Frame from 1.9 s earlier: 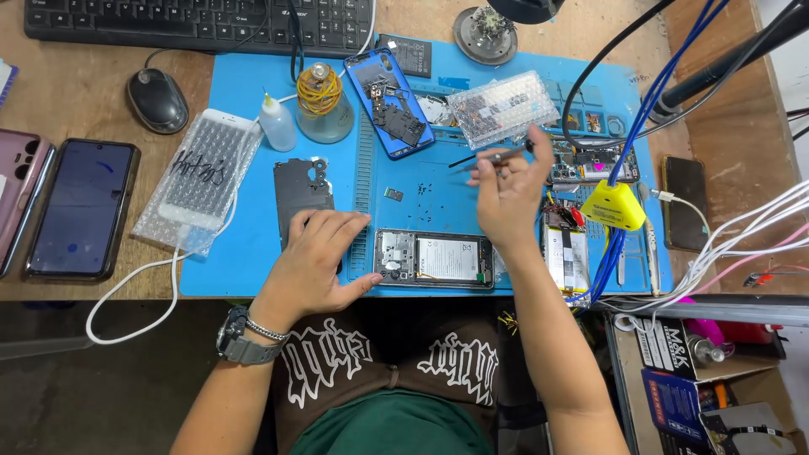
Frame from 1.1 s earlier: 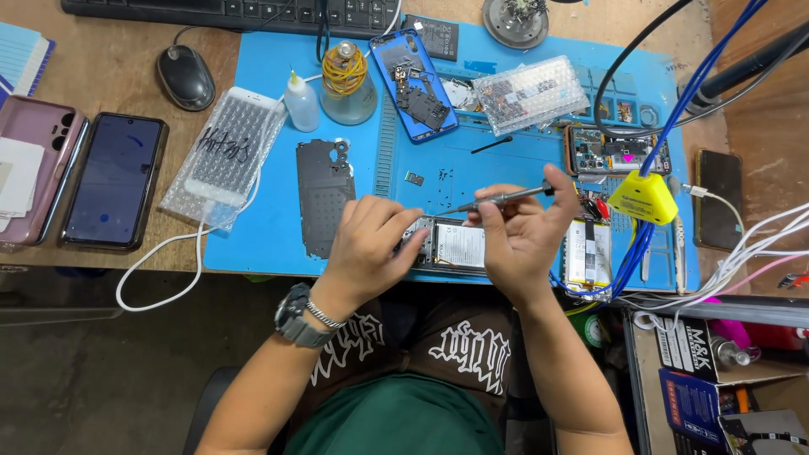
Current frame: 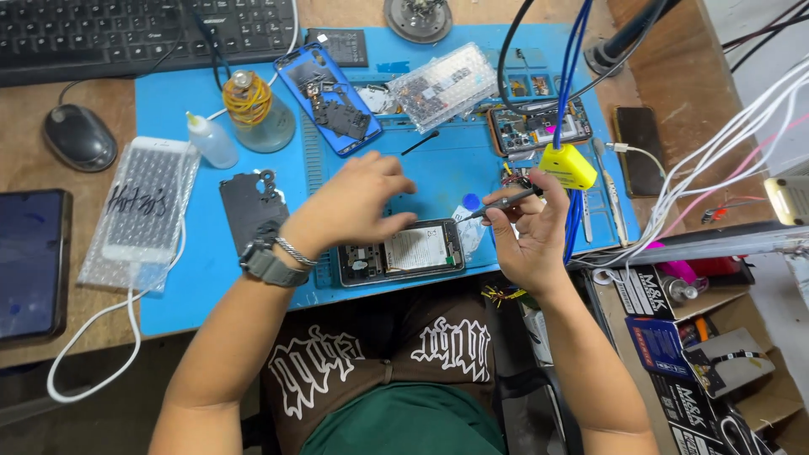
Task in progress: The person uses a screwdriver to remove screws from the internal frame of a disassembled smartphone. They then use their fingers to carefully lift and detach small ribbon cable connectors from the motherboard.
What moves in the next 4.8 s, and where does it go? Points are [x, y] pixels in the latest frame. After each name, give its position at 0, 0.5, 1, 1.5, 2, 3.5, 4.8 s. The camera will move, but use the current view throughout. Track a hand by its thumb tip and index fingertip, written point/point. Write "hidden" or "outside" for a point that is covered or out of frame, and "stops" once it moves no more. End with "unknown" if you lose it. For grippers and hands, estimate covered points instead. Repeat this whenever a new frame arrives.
precision screwdriver: [498, 205] [491, 214] [489, 220] [508, 233] [507, 234] [495, 237] [486, 240]
left hand: [410, 216]/[411, 194] [398, 255]/[396, 227] [397, 254]/[395, 227] [433, 271]/[443, 246] [429, 270]/[435, 252] [431, 268]/[438, 245] [435, 275]/[441, 251]
right hand: [495, 212]/[538, 172] [486, 222]/[521, 178] [485, 228]/[521, 186] [501, 243]/[545, 203] [497, 245]/[539, 207] [491, 243]/[488, 231] [485, 245]/[491, 226]

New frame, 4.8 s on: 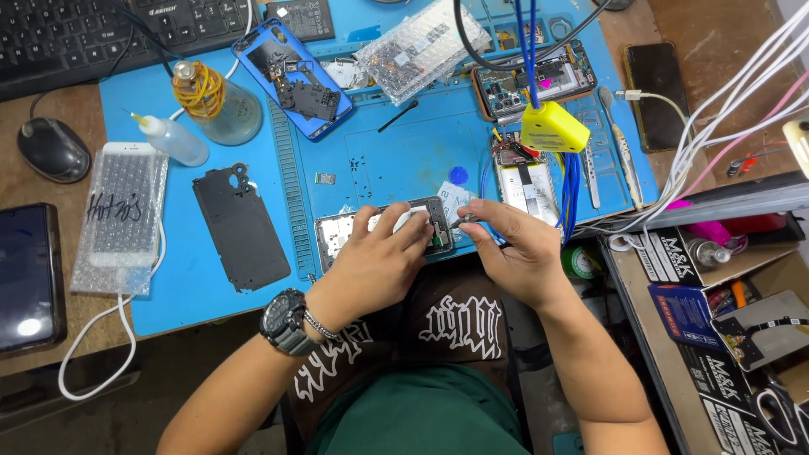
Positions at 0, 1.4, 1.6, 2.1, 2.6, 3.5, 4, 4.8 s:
precision screwdriver: [465, 219] [439, 213] [438, 211] [439, 208] [439, 207] [448, 208] [471, 196] [492, 229]
left hand: [421, 258]/[425, 232] [417, 256]/[430, 236] [419, 258]/[430, 238] [421, 261]/[430, 239] [419, 261]/[431, 240] [419, 261]/[432, 238] [424, 233]/[424, 228] [433, 215]/[428, 216]
right hand: [466, 224]/[468, 204] [449, 209]/[449, 193] [444, 209]/[448, 187] [446, 206]/[439, 182] [446, 195]/[441, 183] [456, 196]/[459, 178] [492, 186]/[499, 158] [513, 231]/[535, 220]

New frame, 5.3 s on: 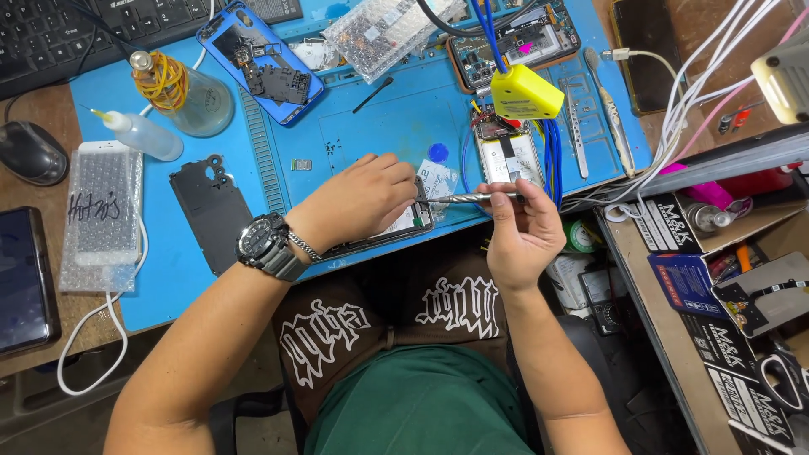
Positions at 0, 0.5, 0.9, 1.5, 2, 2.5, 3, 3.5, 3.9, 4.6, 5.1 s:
precision screwdriver: [470, 198] [477, 191] [475, 177] [481, 182] [485, 190] [495, 194] [483, 189] [476, 189] [460, 198] [484, 189] [464, 186]
left hand: [407, 201]/[403, 197] [415, 196]/[402, 200] [418, 198]/[404, 199] [420, 198]/[405, 198] [418, 197]/[404, 196] [397, 203]/[401, 201] [390, 202]/[394, 197] [412, 212]/[409, 212] [410, 205]/[406, 207] [403, 238]/[399, 219] [401, 247]/[392, 228]
right hand: [499, 197]/[520, 182] [502, 185]/[521, 168] [496, 165]/[503, 145] [500, 169]/[523, 139] [500, 185]/[529, 159] [523, 188]/[553, 168] [507, 181]/[535, 159] [501, 182]/[532, 158] [476, 201]/[496, 181] [503, 187]/[532, 165] [478, 183]/[498, 158]

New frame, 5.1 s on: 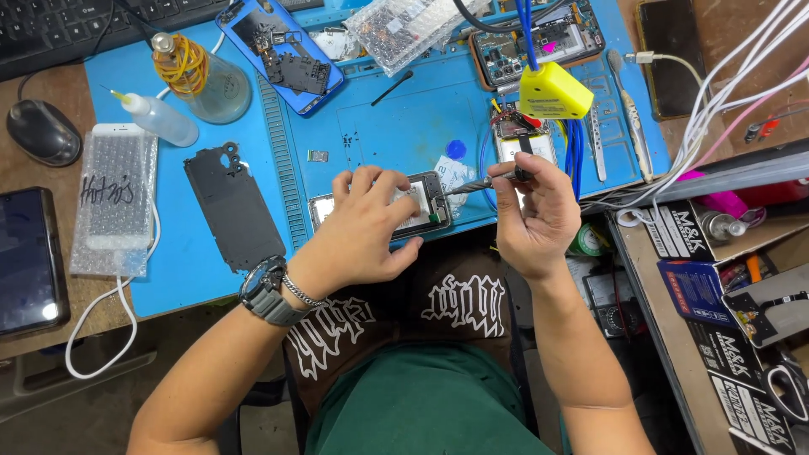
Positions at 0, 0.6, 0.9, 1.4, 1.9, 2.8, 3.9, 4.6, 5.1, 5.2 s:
precision screwdriver: [485, 183] [515, 190] [551, 196] [585, 205] [587, 203] [480, 178] [426, 183] [436, 183] [450, 178] [474, 171]
opened black smartphone with white battery: [380, 212] [378, 213] [380, 198] [365, 193] [372, 156] [379, 214] stops
left hand: [416, 242]/[407, 222] [394, 249]/[391, 186] [390, 222]/[388, 199] [372, 170]/[365, 169] [373, 161]/[371, 148] [396, 241]/[402, 210] [413, 255]/[403, 209] [412, 256]/[404, 210] [395, 240]/[387, 212] [358, 208]/[358, 195]
right hand: [499, 181]/[522, 156] [540, 185]/[573, 160] [583, 191]/[620, 172] [618, 201]/[656, 186] [617, 200]/[658, 187] [498, 174]/[520, 146] [431, 184]/[417, 164] [438, 186]/[440, 163] [456, 182]/[472, 139] [479, 179]/[519, 123]

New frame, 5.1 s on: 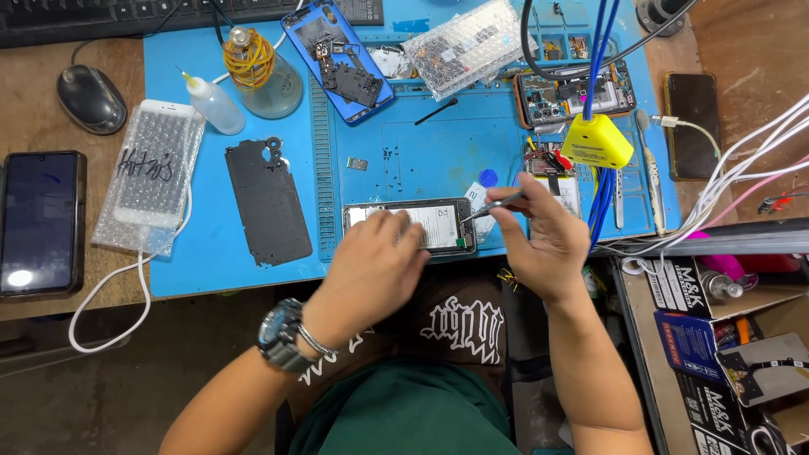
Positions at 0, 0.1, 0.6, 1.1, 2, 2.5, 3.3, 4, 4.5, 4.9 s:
precision screwdriver: [494, 206] [520, 203] [518, 212] [506, 181] [396, 181] [386, 184] [385, 194] [382, 188] stops
left hand: [424, 256]/[419, 229] [391, 221]/[392, 208] [385, 190]/[389, 186] [437, 204]/[445, 184] [365, 209]/[382, 183] [360, 209]/[381, 184] [387, 177]/[384, 181] [361, 204]/[369, 185] [361, 219]/[370, 196] [363, 219]/[368, 198]
right hand: [497, 210]/[523, 174] [521, 212]/[572, 167] [518, 219]/[571, 180] [507, 187]/[567, 147] [403, 181]/[411, 140] [391, 185]/[390, 141] [390, 192]/[377, 173] [381, 191]/[366, 162] stops

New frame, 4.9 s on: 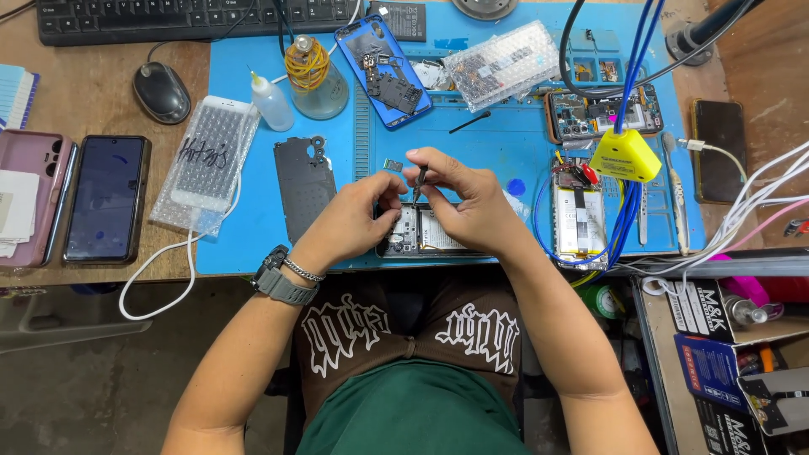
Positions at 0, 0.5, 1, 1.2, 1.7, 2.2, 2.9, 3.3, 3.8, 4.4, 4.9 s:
precision screwdriver: [420, 179] [435, 184] [436, 194] [432, 197] [431, 201] [422, 206] [416, 211] [418, 208] [432, 220] stops
left hand: [397, 215]/[404, 196] [405, 217]/[409, 196] [413, 229]/[420, 206] [412, 232]/[421, 211] [410, 241]/[423, 213] [400, 213]/[411, 212] [419, 198]/[424, 183] [390, 227]/[381, 229] [405, 248]/[396, 246] stops
right hand: [420, 189]/[409, 154] [429, 189]/[440, 153] [427, 203]/[438, 163] [426, 208]/[431, 173] [427, 209]/[426, 177] [422, 214]/[416, 187] [417, 223]/[409, 202] [415, 216]/[408, 192] [433, 226]/[441, 184] [431, 231]/[431, 197] [434, 229]/[436, 191]

